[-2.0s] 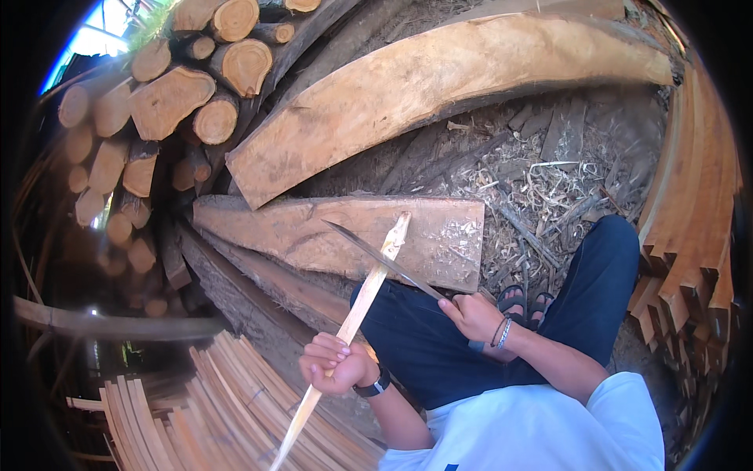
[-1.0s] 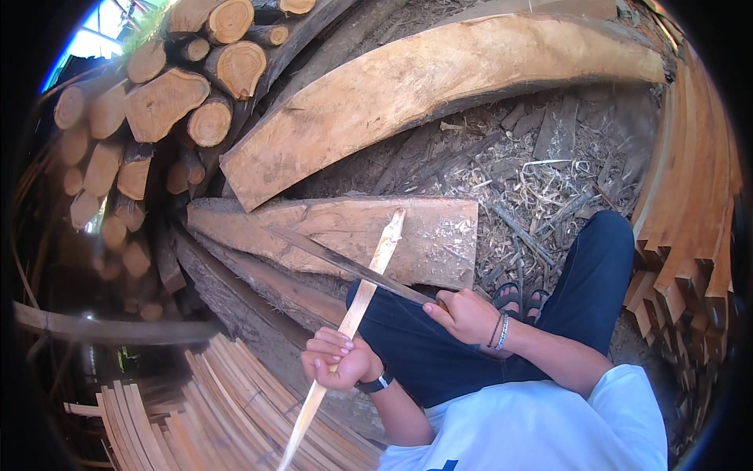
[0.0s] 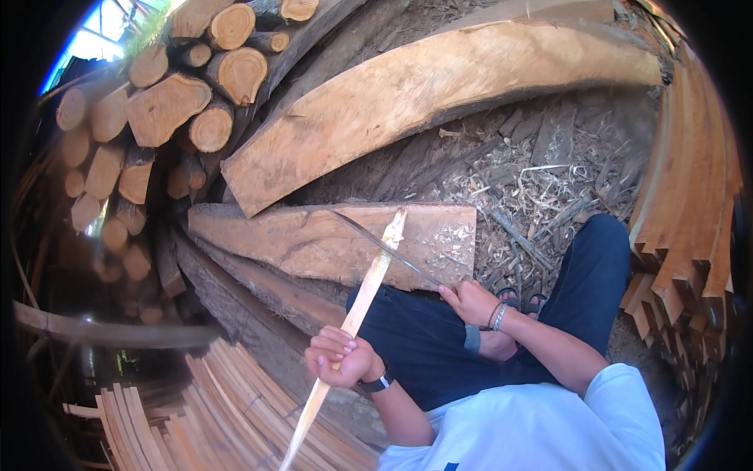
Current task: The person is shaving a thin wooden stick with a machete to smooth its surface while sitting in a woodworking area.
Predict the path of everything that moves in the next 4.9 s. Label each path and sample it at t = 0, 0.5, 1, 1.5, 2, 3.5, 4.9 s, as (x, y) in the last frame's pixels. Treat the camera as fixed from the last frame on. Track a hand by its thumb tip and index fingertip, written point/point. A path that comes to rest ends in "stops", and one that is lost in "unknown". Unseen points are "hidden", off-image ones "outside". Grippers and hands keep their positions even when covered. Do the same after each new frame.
thin pale wooden stick: (352, 324) (351, 326) (342, 337) (340, 335) (352, 349) (355, 352) (348, 352)
machete: (406, 263) (407, 253) (402, 260) (370, 285) (375, 300) (389, 301) (376, 310)
left hand: (316, 357)/(334, 361) (320, 356)/(338, 359) (306, 370)/(327, 373) (301, 363)/(325, 368) (315, 387)/(338, 390) (320, 387)/(341, 389) (315, 384)/(335, 386)
right hand: (438, 287)/(456, 302) (441, 281)/(460, 301) (447, 298)/(460, 316) (423, 309)/(445, 322) (428, 318)/(451, 327) (427, 321)/(452, 323) (428, 327)/(451, 328)

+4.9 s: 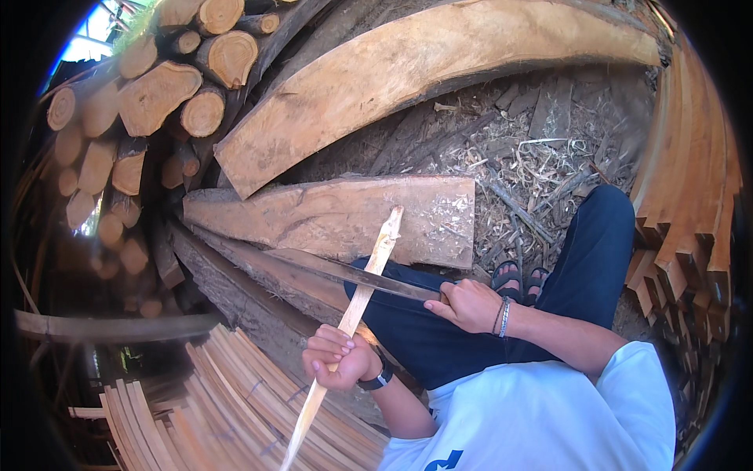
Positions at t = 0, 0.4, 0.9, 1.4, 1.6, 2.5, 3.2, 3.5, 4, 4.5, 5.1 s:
machete: (376, 281) (392, 273) (438, 238) (399, 263) (375, 290) (400, 255) (400, 256) (403, 252) (394, 261) (400, 252) (389, 270)
right hand: (431, 298)/(455, 300) (439, 292)/(463, 296) (466, 273)/(487, 279) (444, 289)/(468, 296) (431, 302)/(457, 306) (440, 279)/(464, 288) (443, 282)/(466, 287) (447, 276)/(468, 284) (448, 285)/(472, 293) (439, 279)/(462, 289) (439, 287)/(461, 296)

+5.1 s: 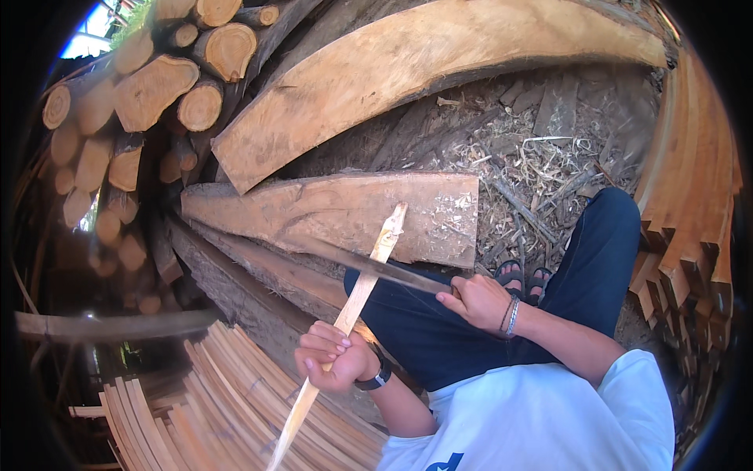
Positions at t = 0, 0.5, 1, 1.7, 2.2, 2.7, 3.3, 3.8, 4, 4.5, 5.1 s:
thin pale wooden stick: (345, 323) (348, 320) (346, 323) (344, 321) (333, 315) (241, 279) (198, 188) (220, 173) (227, 146) (229, 148) (238, 214)
machete: (389, 272) (400, 257) (414, 244) (428, 233) (394, 258) (423, 195) (473, 153) (447, 184) (428, 193) (409, 194) (390, 191)
left hand: (304, 359)/(328, 361) (305, 360)/(329, 361) (304, 362)/(327, 365) (301, 359)/(324, 361) (287, 346)/(313, 351) (241, 249)/(263, 264) (192, 165)/(214, 186) (214, 142)/(249, 168) (234, 118)/(266, 158) (246, 132)/(264, 167) (220, 197)/(234, 227)
right hand: (441, 290)/(463, 298) (446, 288)/(466, 296) (457, 280)/(477, 292) (457, 272)/(477, 284) (440, 289)/(462, 301) (462, 240)/(478, 261) (497, 231)/(513, 234) (488, 246)/(504, 249) (470, 252)/(487, 256) (447, 257)/(457, 268) (445, 248)/(453, 281)

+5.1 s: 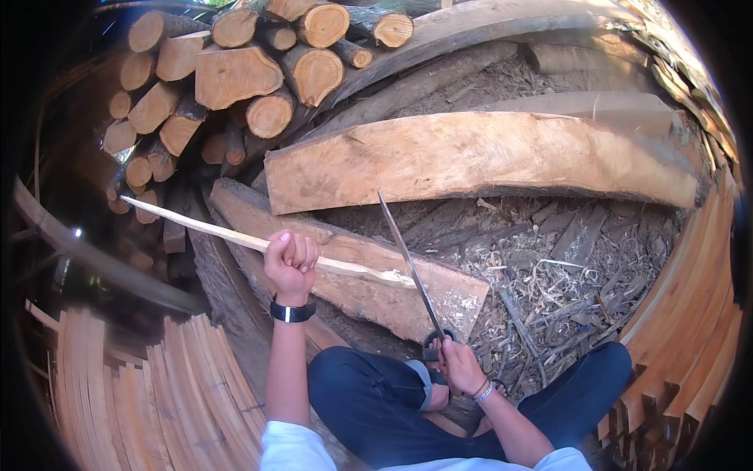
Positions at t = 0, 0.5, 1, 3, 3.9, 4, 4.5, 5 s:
thin pale wooden stick: (292, 253) (315, 280) (319, 299) (339, 293) (346, 295) (348, 295) (345, 299) (343, 300)
machete: (416, 277) (423, 279) (391, 290) (425, 262) (383, 277) (395, 284) (390, 279) (382, 274)
left hand: (282, 231)/(284, 261) (270, 261)/(272, 284) (277, 299)/(276, 315) (307, 305)/(301, 321) (328, 315)/(317, 328) (328, 316)/(318, 328) (325, 324)/(314, 332) (326, 323)/(314, 332)
right hand: (445, 340)/(441, 367) (447, 335)/(445, 363) (431, 346)/(435, 363) (447, 318)/(452, 340) (428, 323)/(434, 341) stops

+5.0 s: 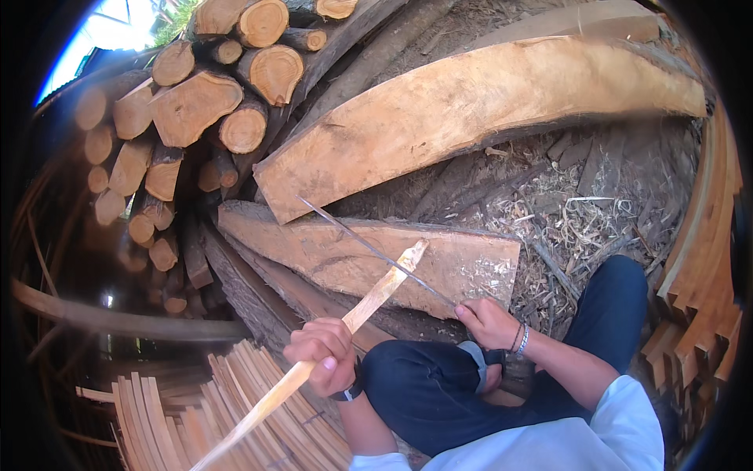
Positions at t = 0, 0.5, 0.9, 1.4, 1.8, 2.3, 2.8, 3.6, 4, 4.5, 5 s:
thin pale wooden stick: (349, 324) (348, 325) (342, 327) (337, 328) (337, 333) (332, 329) (324, 335) (336, 329) stops
machete: (398, 266) (407, 266) (416, 276) (411, 277) (388, 274) (376, 273) (393, 273) (407, 274) stops
left hand: (335, 358)/(328, 364) (330, 358)/(325, 366) (320, 359)/(317, 367) (314, 360)/(315, 365) (317, 359)/(317, 365) (308, 355)/(311, 363) (322, 346)/(322, 357) (329, 356)/(326, 363) stops

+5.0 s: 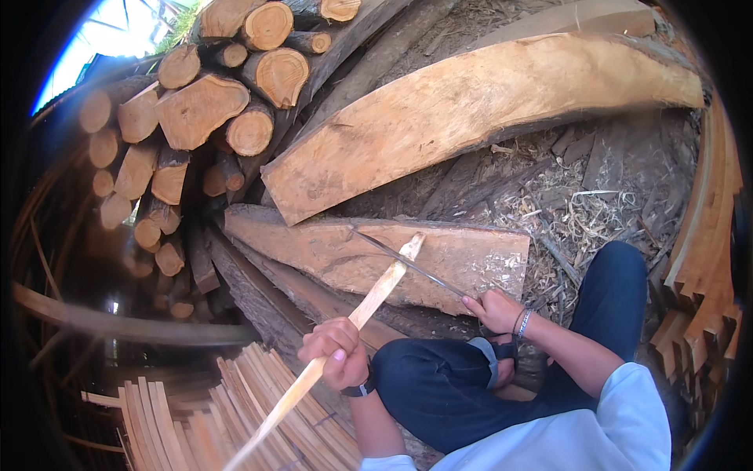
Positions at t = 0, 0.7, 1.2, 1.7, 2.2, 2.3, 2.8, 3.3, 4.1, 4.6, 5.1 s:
thin pale wooden stick: (354, 323) (350, 325) (348, 325) (347, 324) (348, 325) (351, 326) (349, 324) (349, 325) (346, 329) (314, 333) (355, 309)
machete: (421, 271) (420, 272) (418, 274) (417, 274) (417, 280) (401, 276) (411, 276) (413, 275) (416, 275) (458, 224) (505, 217)
left hand: (342, 353)/(339, 360) (338, 351)/(336, 359) (332, 350)/(331, 362) (330, 351)/(329, 360) (329, 350)/(329, 361) (332, 350)/(332, 361) (327, 350)/(327, 360) (330, 351)/(329, 360) (326, 357)/(327, 365) (274, 349)/(288, 361) (257, 291)/(274, 311)
right hand: (463, 299)/(481, 315) (464, 301)/(483, 316) (461, 301)/(479, 316) (459, 301)/(479, 315) (459, 305)/(480, 320) (453, 305)/(473, 321) (455, 303)/(475, 319) (456, 303)/(479, 320) (459, 299)/(478, 321) (486, 275)/(508, 289) (525, 278)/(537, 282)

